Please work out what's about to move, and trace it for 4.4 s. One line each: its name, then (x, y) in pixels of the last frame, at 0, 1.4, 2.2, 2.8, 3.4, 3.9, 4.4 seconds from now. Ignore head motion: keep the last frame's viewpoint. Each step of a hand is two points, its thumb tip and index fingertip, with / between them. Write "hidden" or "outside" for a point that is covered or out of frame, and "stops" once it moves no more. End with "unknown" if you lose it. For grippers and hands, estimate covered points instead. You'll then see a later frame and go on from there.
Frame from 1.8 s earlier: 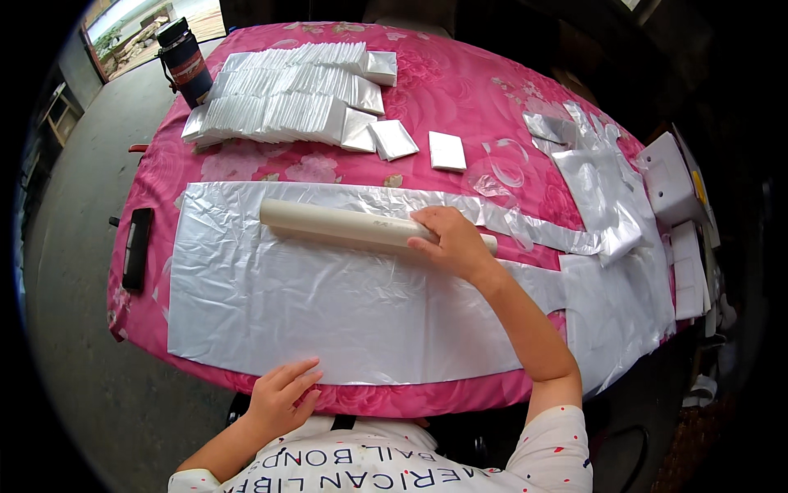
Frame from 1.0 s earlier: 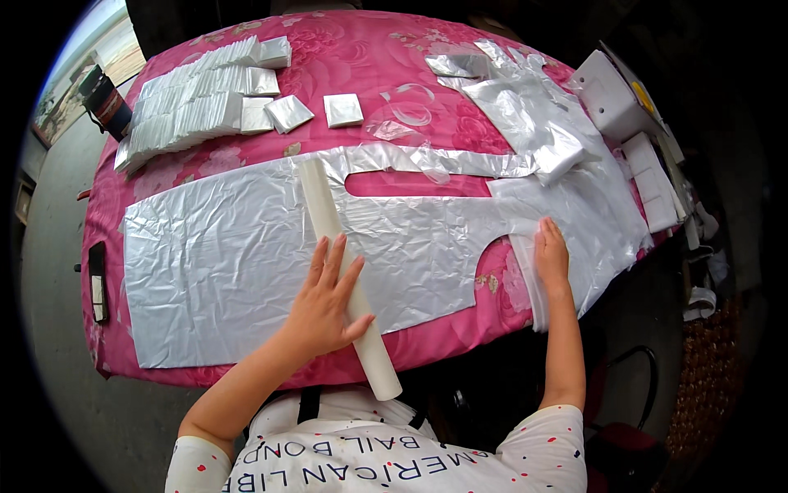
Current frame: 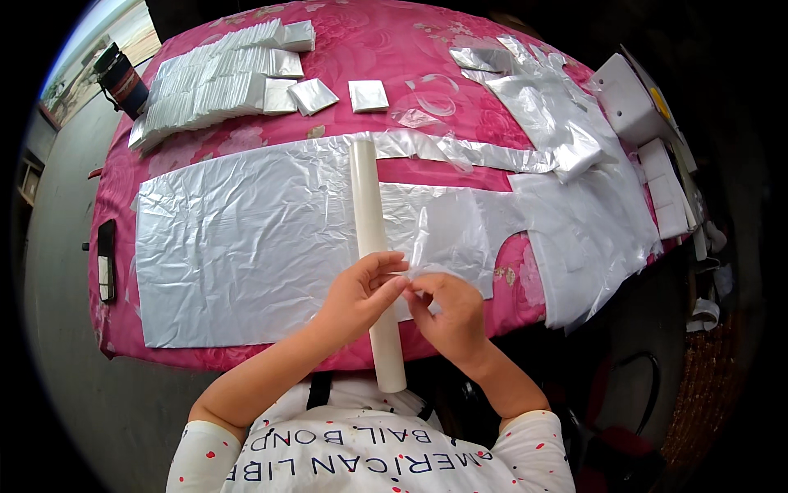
thin clear plastic bag: (453, 240) (420, 262) (313, 264) (305, 248) (302, 234) (300, 228) (277, 240)
left hand: (405, 284)/(402, 257) (370, 286)/(370, 281) (191, 281)/(193, 283) (354, 285)/(352, 240) (357, 284)/(351, 241) (354, 288)/(349, 241) (361, 277)/(354, 237)
right hand: (405, 294)/(413, 284) (490, 249)/(488, 242) (383, 382)/(395, 369) (383, 383)/(398, 372) (372, 154)/(361, 159) (496, 80)/(489, 57) (193, 299)/(186, 269)

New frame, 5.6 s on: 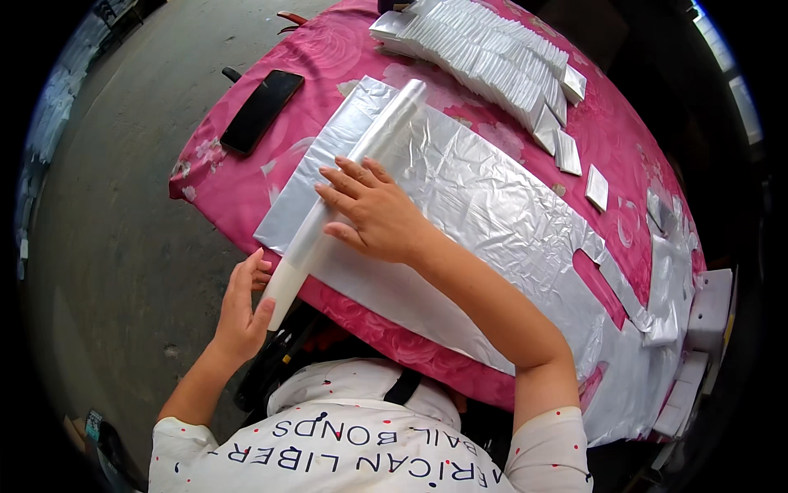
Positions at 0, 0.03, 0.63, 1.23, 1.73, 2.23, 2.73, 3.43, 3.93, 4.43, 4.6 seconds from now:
cream plastic tube: (337, 197) (332, 195) (424, 232) (410, 319) (410, 321) (365, 373) (495, 295) (496, 312) (538, 221) stops
thin clear plastic bag: (351, 182) (346, 182) (440, 214) (444, 303) (444, 304) (539, 287) (491, 272) (485, 276) (478, 285) (474, 314) (474, 313)
left hand: (274, 295)/(261, 249) (281, 298)/(261, 250) (352, 319)/(384, 308) (357, 357)/(365, 374) (350, 359)/(366, 376) (301, 390)/(312, 379) (449, 348)/(485, 324) (431, 373)/(462, 356) (431, 375)/(464, 362) (423, 368)/(462, 355) (429, 362)/(477, 315)
right hand: (330, 224)/(325, 186) (318, 218)/(314, 181) (422, 195)/(426, 182) (553, 234)/(543, 230) (517, 259)/(514, 265) (610, 254)/(606, 258) (550, 222)/(547, 226) (507, 337)/(518, 303) (543, 246)/(553, 215) (475, 344)/(473, 318) (479, 337)/(482, 314)

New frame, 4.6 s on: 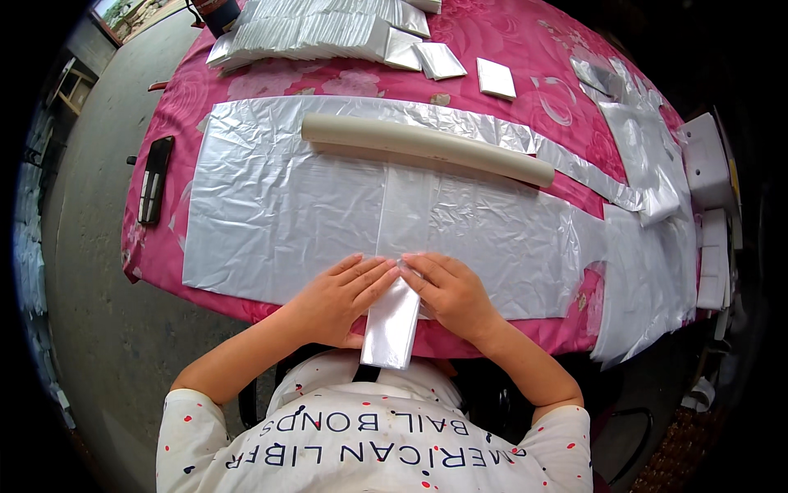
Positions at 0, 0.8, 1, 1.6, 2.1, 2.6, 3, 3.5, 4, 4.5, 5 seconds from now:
cream plastic tube: (431, 145) (431, 145) (431, 145) (431, 145) (431, 145) (431, 145) (431, 145) (431, 145) (431, 145) (431, 145) (435, 171)
thin clear plastic bag: (399, 271) (407, 228) (409, 227) (402, 258) (398, 227) (402, 226) (407, 227) (343, 325) (369, 315) (495, 77) (501, 76)
left hand: (375, 338)/(398, 272) (399, 289)/(402, 233) (393, 272)/(403, 224) (372, 295)/(397, 272) (380, 245)/(364, 199) (427, 264)/(406, 196) (431, 274)/(406, 195) (333, 343)/(355, 306) (347, 344)/(364, 314) (353, 338)/(371, 310) (377, 304)/(386, 261)
right hand: (420, 293)/(407, 269) (422, 251)/(432, 218) (428, 250)/(418, 217) (427, 283)/(411, 271) (418, 232)/(426, 247) (419, 230)/(427, 247) (431, 255)/(444, 249) (406, 335)/(399, 309) (397, 292)/(396, 285) (493, 79)/(502, 81) (484, 228)/(494, 203)

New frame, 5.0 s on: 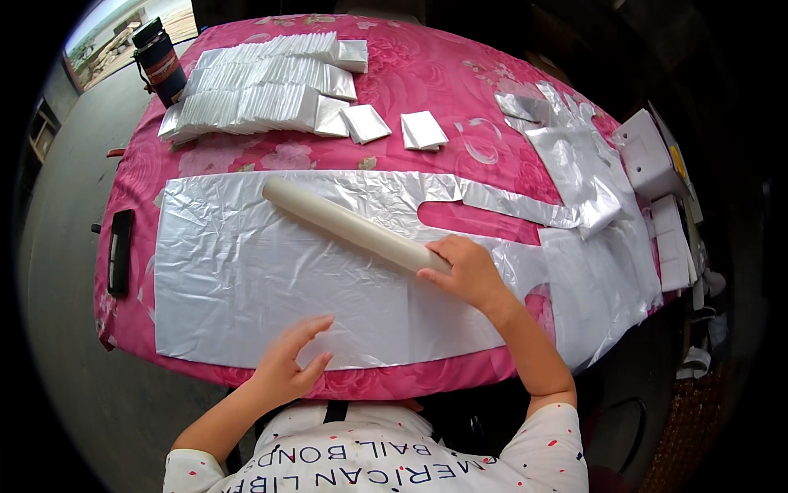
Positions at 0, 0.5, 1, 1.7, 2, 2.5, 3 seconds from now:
cream plastic tube: (367, 232) (406, 298) (417, 300) (418, 299) (418, 299) (418, 299) (409, 303)
thin clear plastic bag: hidden (590, 291) (591, 293) (422, 332) (425, 342) (442, 306) (342, 299)
left hand: (331, 359)/(333, 320) (424, 350)/(423, 299) (434, 354)/(437, 308) (397, 328)/(399, 316) (396, 341)/(397, 328) (331, 320)/(332, 326) (186, 293)/(184, 278)
right hand: (420, 276)/(428, 251) (509, 289)/(516, 262) (567, 282)/(572, 278) (416, 358)/(432, 325) (450, 335)/(453, 306) (574, 300)/(581, 288) (412, 403)/(419, 394)

